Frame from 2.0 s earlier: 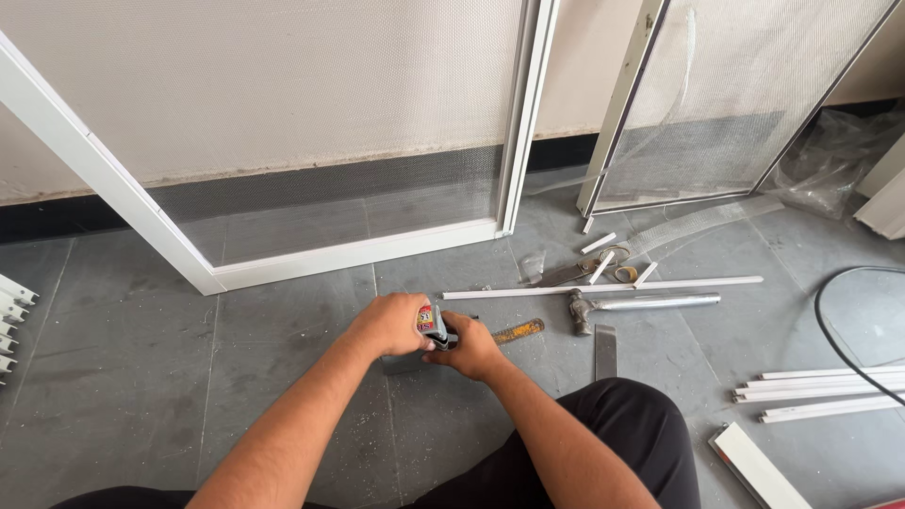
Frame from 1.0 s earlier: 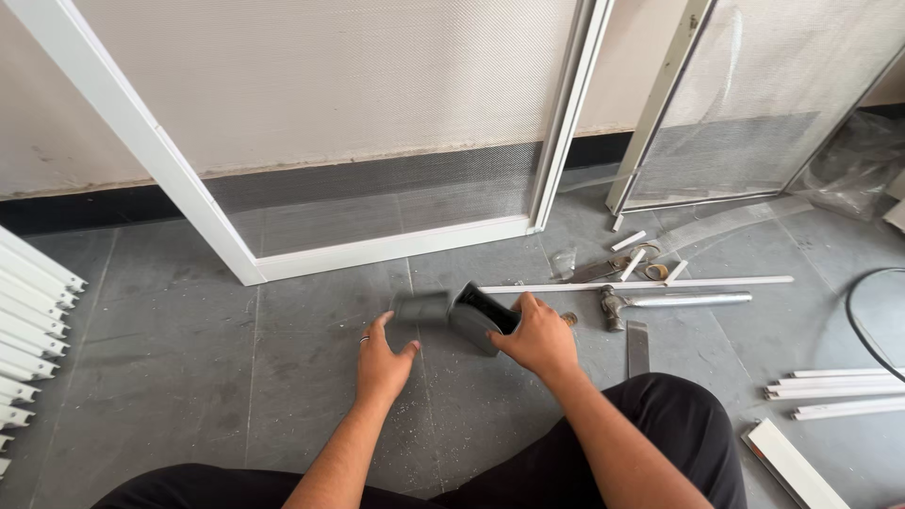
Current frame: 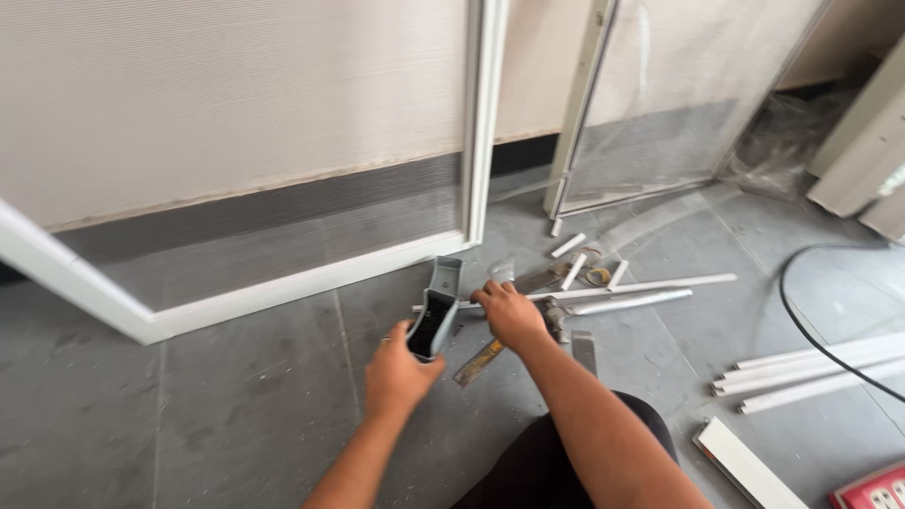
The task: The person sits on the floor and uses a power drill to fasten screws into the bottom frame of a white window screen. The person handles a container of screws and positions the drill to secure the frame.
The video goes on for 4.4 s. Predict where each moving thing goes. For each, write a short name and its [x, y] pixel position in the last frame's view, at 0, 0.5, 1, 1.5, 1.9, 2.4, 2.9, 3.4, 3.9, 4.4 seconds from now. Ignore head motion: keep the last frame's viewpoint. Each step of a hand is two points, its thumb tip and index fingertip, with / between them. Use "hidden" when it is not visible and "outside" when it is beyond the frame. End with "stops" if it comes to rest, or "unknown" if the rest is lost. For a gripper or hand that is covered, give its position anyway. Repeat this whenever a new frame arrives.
gray plastic screw container with hinged lid: [431, 324] [434, 323] [450, 307] [470, 298] [488, 286] [474, 294] [479, 294] [480, 284] [475, 289] [472, 291]
left hand: [441, 358]/[407, 324] [430, 351]/[408, 314] [452, 336]/[429, 300] [465, 332]/[449, 294] [485, 316]/[461, 265] [404, 361]/[382, 318] [349, 391]/[333, 356] [474, 284]/[464, 272] [452, 269]/[472, 251] [455, 275]/[466, 256]
right hand: [497, 314]/[477, 295] [569, 284]/[564, 285] [479, 358]/[483, 330] [528, 316]/[522, 312] [513, 300]/[515, 252] [470, 294]/[498, 289] [491, 266]/[502, 245] [481, 285]/[491, 298] [497, 293]/[491, 292] [497, 295]/[492, 294]

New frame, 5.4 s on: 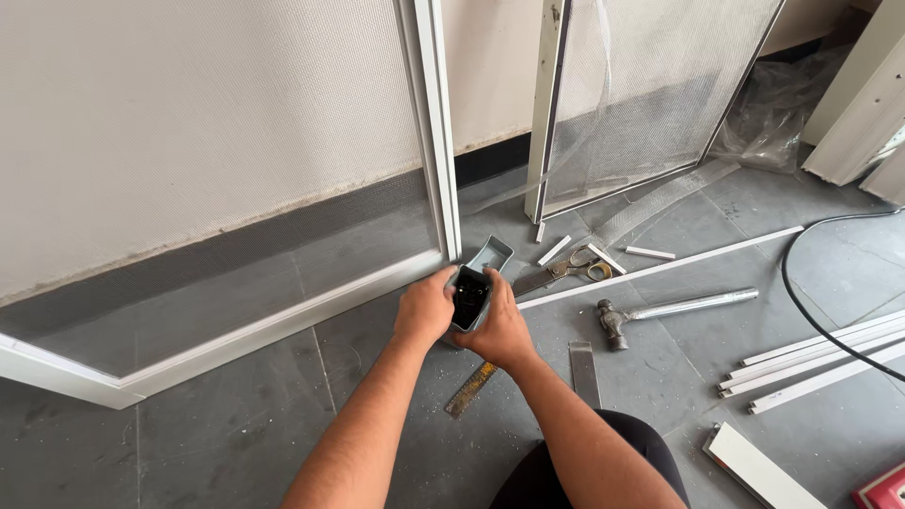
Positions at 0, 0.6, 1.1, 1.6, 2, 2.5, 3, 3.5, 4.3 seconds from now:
left hand: [451, 287]/[453, 265] [446, 284]/[452, 266] [448, 288]/[452, 264] [441, 290]/[446, 270] [447, 281]/[445, 264] [426, 264]/[437, 264] [435, 273]/[440, 271] [434, 274]/[441, 277] [397, 271]/[416, 269]
right hand: [452, 336]/[489, 266] [452, 331]/[484, 276] [447, 337]/[487, 271] [453, 329]/[480, 281] [449, 323]/[483, 272] [450, 330]/[488, 276] [448, 329]/[490, 273] [450, 326]/[495, 270] [454, 317]/[500, 266]

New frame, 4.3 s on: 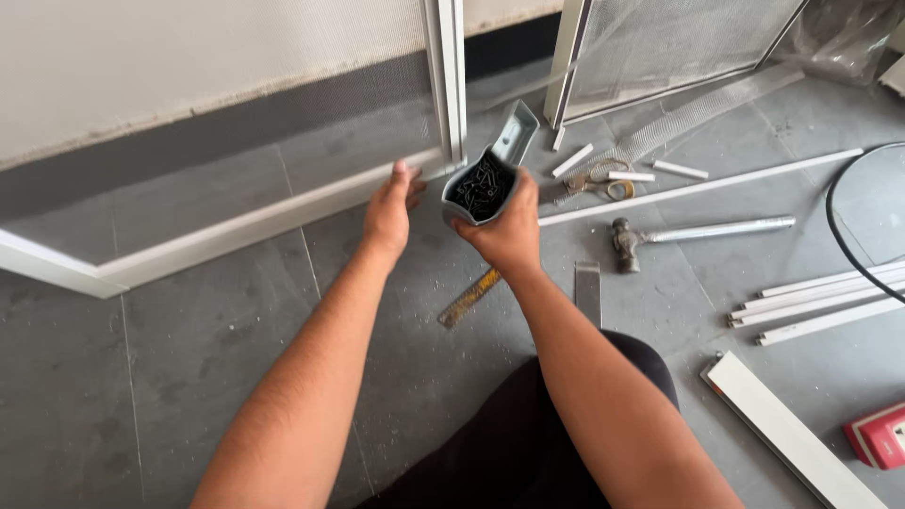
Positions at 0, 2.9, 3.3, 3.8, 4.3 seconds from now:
orange corded power drill: hidden outside outside [847, 231] [358, 211]
right hand: [456, 222]/[511, 169] outside outside [825, 312]/[878, 260] [389, 254]/[393, 192]

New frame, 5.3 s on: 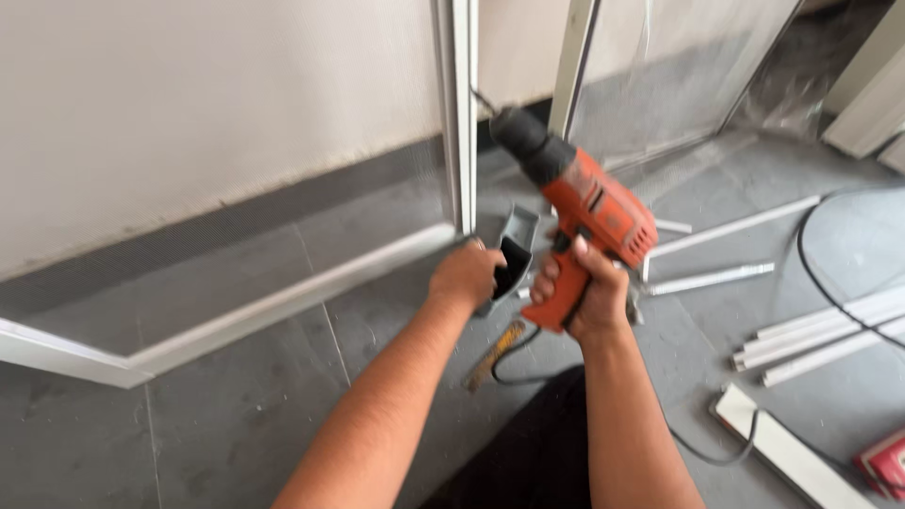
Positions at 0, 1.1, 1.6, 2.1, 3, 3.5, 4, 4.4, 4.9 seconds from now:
orange corded power drill: [587, 205] [614, 212] [611, 199] [528, 225] [270, 324] [288, 348] [330, 345] [281, 260] [247, 257]
small bunch of black screws: hidden hidden hidden [328, 323] [104, 350] [155, 350] [237, 354] [263, 326] [266, 326]
left hand: [489, 276]/[502, 262] [520, 280]/[515, 271] [491, 264]/[488, 267] [314, 314]/[330, 312] [79, 349]/[101, 344] [136, 344]/[153, 340] [224, 341]/[235, 335] [254, 323]/[264, 310] [256, 323]/[265, 309]
right hand: [581, 239]/[555, 229] [601, 230]/[573, 226] [606, 236]/[571, 231] [525, 277]/[501, 259] [268, 371]/[269, 349] [309, 381]/[296, 346] [359, 353]/[345, 324] [296, 301]/[305, 271] [266, 296]/[289, 273]

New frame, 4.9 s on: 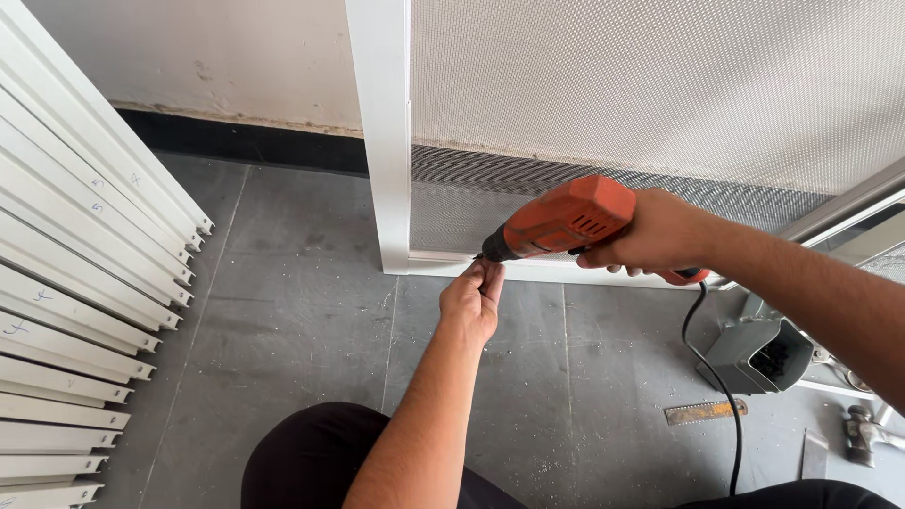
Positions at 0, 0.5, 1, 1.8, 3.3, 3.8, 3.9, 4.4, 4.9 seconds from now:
orange corded power drill: [568, 221] [512, 204] [495, 202] [493, 208] [484, 209] stops
left hand: [476, 269]/[487, 260] [416, 249]/[424, 262] [495, 155]/[485, 163] [504, 179]/[485, 177] [487, 181]/[470, 180] [486, 179]/[471, 174] [485, 180]/[472, 175] [484, 181]/[468, 181] [480, 172]/[466, 173]
right hand: [577, 269]/[594, 254] [547, 250]/[546, 234] [539, 242]/[544, 232] [537, 244]/[536, 231] [538, 235]/[533, 227] [539, 234]/[535, 229] [541, 233]/[536, 228] [542, 233]/[531, 226] [534, 230]/[531, 226]

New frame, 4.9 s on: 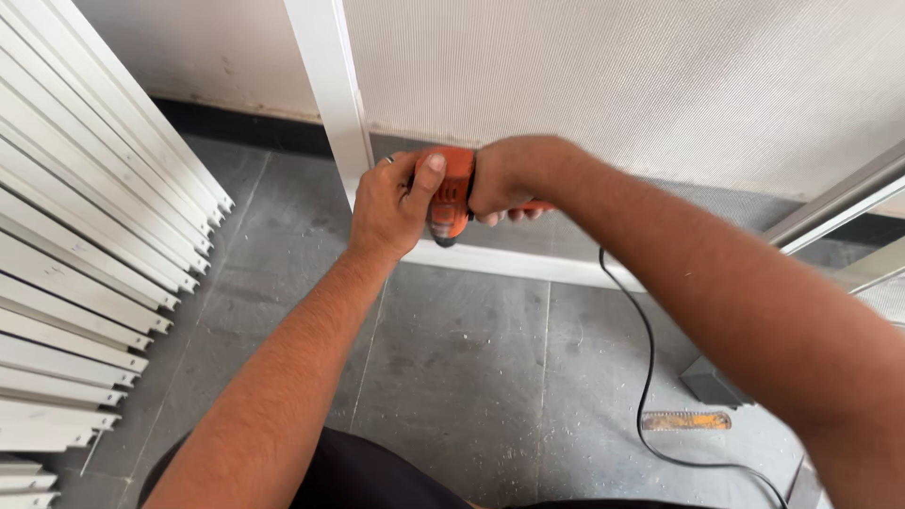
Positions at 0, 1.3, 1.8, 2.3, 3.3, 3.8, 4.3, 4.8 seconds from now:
orange corded power drill: [450, 192] [452, 196] [451, 198] [441, 192] [465, 202] [475, 203] stops
white-framed window screen: [580, 127] [580, 127] [580, 127] [580, 127] [584, 107] [569, 110] [559, 115] [561, 119]
left hand: [440, 159]/[441, 163] [428, 149]/[450, 138] [428, 150]/[448, 139] [406, 275]/[406, 280] [411, 244]/[402, 218] [406, 242]/[401, 221] stops
right hand: [501, 221]/[501, 218] [503, 222]/[509, 219] [499, 226]/[504, 221] [495, 216]/[500, 214] [505, 222]/[509, 213] [513, 221]/[525, 212] stops

